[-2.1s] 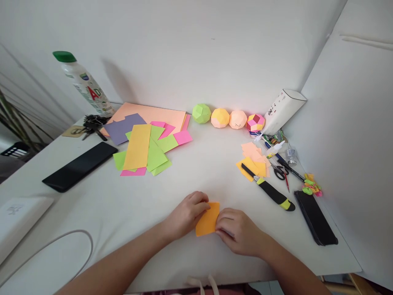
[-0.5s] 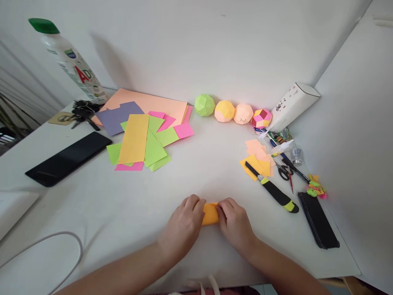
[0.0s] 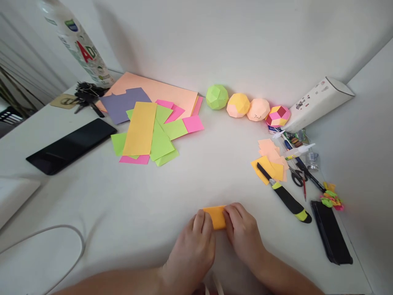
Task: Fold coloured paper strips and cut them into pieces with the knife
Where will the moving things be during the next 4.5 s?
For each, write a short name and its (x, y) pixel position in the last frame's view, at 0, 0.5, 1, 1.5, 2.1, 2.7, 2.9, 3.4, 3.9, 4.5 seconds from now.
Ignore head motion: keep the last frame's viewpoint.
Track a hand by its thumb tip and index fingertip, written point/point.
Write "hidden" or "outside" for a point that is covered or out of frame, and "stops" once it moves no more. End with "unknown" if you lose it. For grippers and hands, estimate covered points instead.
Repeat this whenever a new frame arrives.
left hand: (203, 233)/(210, 220) (208, 230)/(213, 220) (215, 245)/(217, 231) (216, 243)/(218, 228) (218, 242)/(217, 226) (218, 239)/(218, 224) (217, 240)/(218, 225) (216, 240)/(217, 225) (214, 238)/(216, 225) (211, 237)/(212, 229)
right hand: (230, 212)/(222, 214) (231, 212)/(223, 212) (231, 213)/(221, 211) (231, 213)/(221, 210) (228, 211)/(224, 210) (228, 213)/(223, 216) (227, 214)/(223, 218) (229, 211)/(224, 221) (228, 210)/(224, 218) (225, 220)/(222, 212)

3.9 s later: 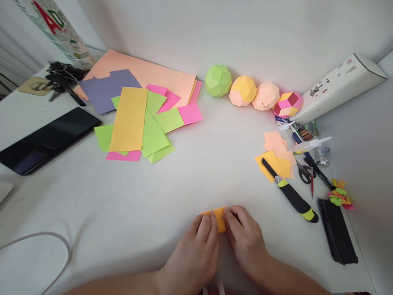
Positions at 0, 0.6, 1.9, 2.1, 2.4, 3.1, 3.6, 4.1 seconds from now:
folded orange paper: (215, 220) (217, 218) (227, 253) (226, 268) (220, 254) (238, 246) (210, 205) (204, 199)
left hand: (214, 241)/(217, 226) (211, 238)/(212, 229) (226, 243)/(222, 247) (225, 252)/(221, 258) (219, 242)/(213, 245) (217, 234)/(213, 236) (210, 201)/(209, 186) (197, 193)/(210, 188)
right hand: (230, 211)/(226, 220) (226, 221)/(223, 212) (240, 247)/(230, 252) (240, 258)/(235, 266) (264, 233)/(260, 239) (247, 233)/(248, 237) (254, 204)/(249, 207) (283, 189)/(285, 181)

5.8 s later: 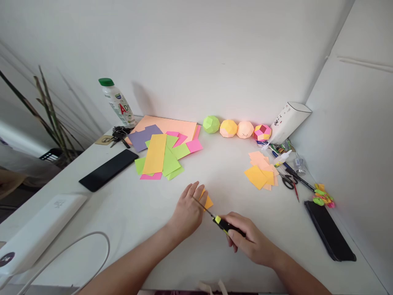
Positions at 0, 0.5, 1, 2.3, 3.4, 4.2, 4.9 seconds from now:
black and lime utility knife: (226, 226) (222, 237) (234, 213) (242, 217) (241, 221) (241, 223) (239, 215)
left hand: (197, 203)/(207, 193) (198, 202)/(206, 192) (196, 201)/(204, 195) (200, 211)/(207, 204) (201, 206)/(211, 199) (216, 253)/(214, 201) (215, 253)/(214, 201)
right hand: (228, 232)/(215, 223) (225, 243)/(209, 236) (237, 219)/(225, 207) (256, 224)/(237, 213) (253, 227)/(236, 216) (250, 231)/(235, 217) (246, 223)/(233, 210)

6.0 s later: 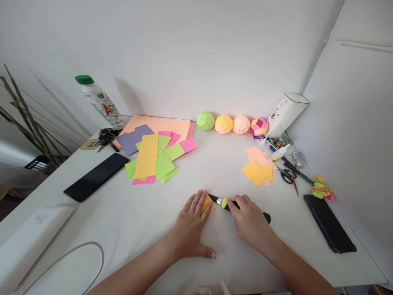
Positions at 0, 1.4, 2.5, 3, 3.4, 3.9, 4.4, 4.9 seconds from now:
black and lime utility knife: (233, 206) (250, 196) (251, 217) (251, 216) (252, 216) (252, 216) (249, 217) (248, 217)
left hand: (216, 259)/(212, 202) (204, 213)/(207, 206) (208, 216)/(209, 203) (208, 216)/(208, 204) (207, 215)/(208, 204) (208, 215)/(209, 203) (211, 213)/(211, 197) (210, 210)/(212, 201)
right hand: (241, 214)/(227, 201) (256, 202)/(243, 192) (259, 221)/(242, 213) (260, 221)/(243, 213) (260, 222)/(244, 213) (260, 221)/(243, 213) (256, 223)/(241, 213) (255, 222)/(240, 212)

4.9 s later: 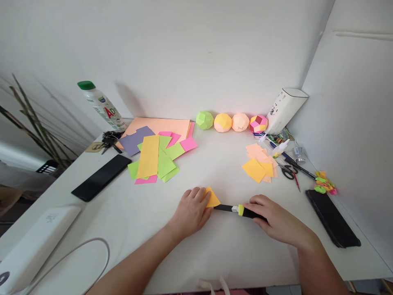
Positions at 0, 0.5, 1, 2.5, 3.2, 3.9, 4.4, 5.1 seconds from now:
black and lime utility knife: (248, 212) (247, 216) (246, 219) (241, 206) (242, 204) (236, 199) (251, 196) (255, 207)
left hand: (210, 207)/(213, 198) (210, 205)/(215, 195) (207, 205)/(214, 200) (201, 208)/(207, 211) (205, 204)/(207, 210) (207, 204)/(208, 210) (211, 209)/(211, 198) (202, 196)/(205, 198)
right hand: (256, 217)/(241, 208) (255, 222)/(239, 211) (256, 224)/(240, 214) (250, 214)/(235, 201) (249, 210)/(235, 200) (241, 205)/(229, 194) (258, 203)/(244, 192) (269, 212)/(248, 204)

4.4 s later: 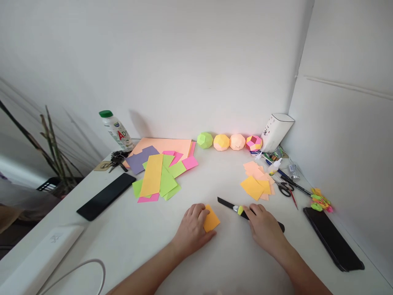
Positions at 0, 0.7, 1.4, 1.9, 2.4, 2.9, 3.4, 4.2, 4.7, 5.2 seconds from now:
folded orange paper: (211, 218) (206, 215) (211, 220) (210, 219) (211, 219) (211, 218) (211, 219) (206, 222) stops
black and lime utility knife: (249, 214) (253, 225) (254, 225) (253, 225) (255, 226) (252, 226) (252, 227) (253, 225) (248, 235) (248, 235)
small orange paper piece: hidden (211, 223) (252, 194) (251, 187) stops
left hand: (210, 228)/(210, 216) (201, 214)/(204, 216) (211, 227)/(214, 214) (209, 231)/(213, 215) (209, 228)/(213, 215) (208, 227)/(213, 217) (208, 229)/(214, 215) (206, 225)/(209, 218) (201, 219)/(203, 216) (204, 217)/(207, 225)
right hand: (256, 221)/(242, 209) (267, 231)/(246, 222) (256, 207)/(249, 199) (247, 227)/(244, 212) (253, 228)/(243, 225) (252, 228)/(240, 225) (250, 229)/(239, 224) (250, 226)/(240, 220) (246, 239)/(235, 235) (245, 239)/(233, 235)

